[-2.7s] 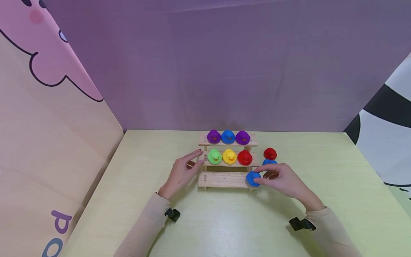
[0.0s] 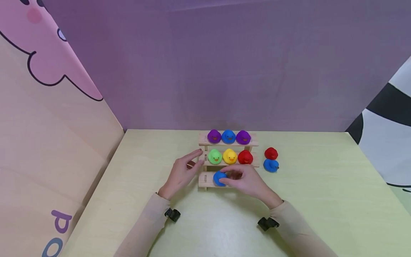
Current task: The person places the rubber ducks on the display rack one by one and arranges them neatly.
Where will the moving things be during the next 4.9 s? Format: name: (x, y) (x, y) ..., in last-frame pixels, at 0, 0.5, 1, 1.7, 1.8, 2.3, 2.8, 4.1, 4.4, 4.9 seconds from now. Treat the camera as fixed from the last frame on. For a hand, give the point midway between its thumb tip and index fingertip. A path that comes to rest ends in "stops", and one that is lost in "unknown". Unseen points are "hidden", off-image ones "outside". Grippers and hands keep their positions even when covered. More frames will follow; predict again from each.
right hand: (228, 175) (222, 175) (221, 176) (227, 176) (228, 177) (240, 176) (255, 173) (276, 147) stops

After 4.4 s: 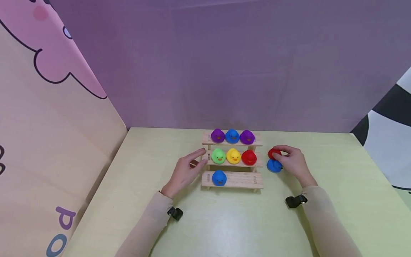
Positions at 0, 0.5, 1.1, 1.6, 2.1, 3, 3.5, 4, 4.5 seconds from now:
red rubber duck: (274, 153) (275, 153) (277, 150) (274, 151) (274, 156) (268, 168) (264, 174) (248, 179) (238, 178)
right hand: (278, 150) (280, 149) (282, 145) (281, 146) (279, 152) (272, 164) (268, 170) (253, 176) (243, 176)

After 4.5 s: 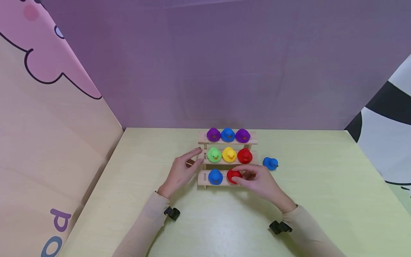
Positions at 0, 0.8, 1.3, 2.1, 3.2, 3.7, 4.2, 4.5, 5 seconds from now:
right hand: (240, 174) (235, 175) (235, 176) (235, 175) (259, 167) (275, 157) (275, 157) (275, 158) (276, 160)

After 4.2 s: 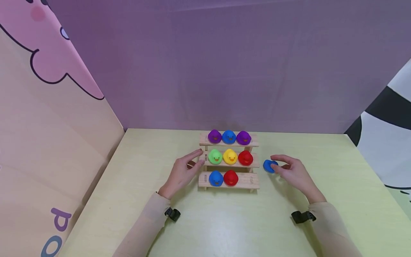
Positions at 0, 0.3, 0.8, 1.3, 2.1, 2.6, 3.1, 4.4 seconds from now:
blue rubber duck: (270, 166) (269, 166) (270, 166) (271, 167) (270, 169) (266, 173) (263, 176) (246, 179)
right hand: (276, 159) (275, 160) (276, 163) (276, 162) (276, 164) (272, 170) (268, 172) (252, 177)

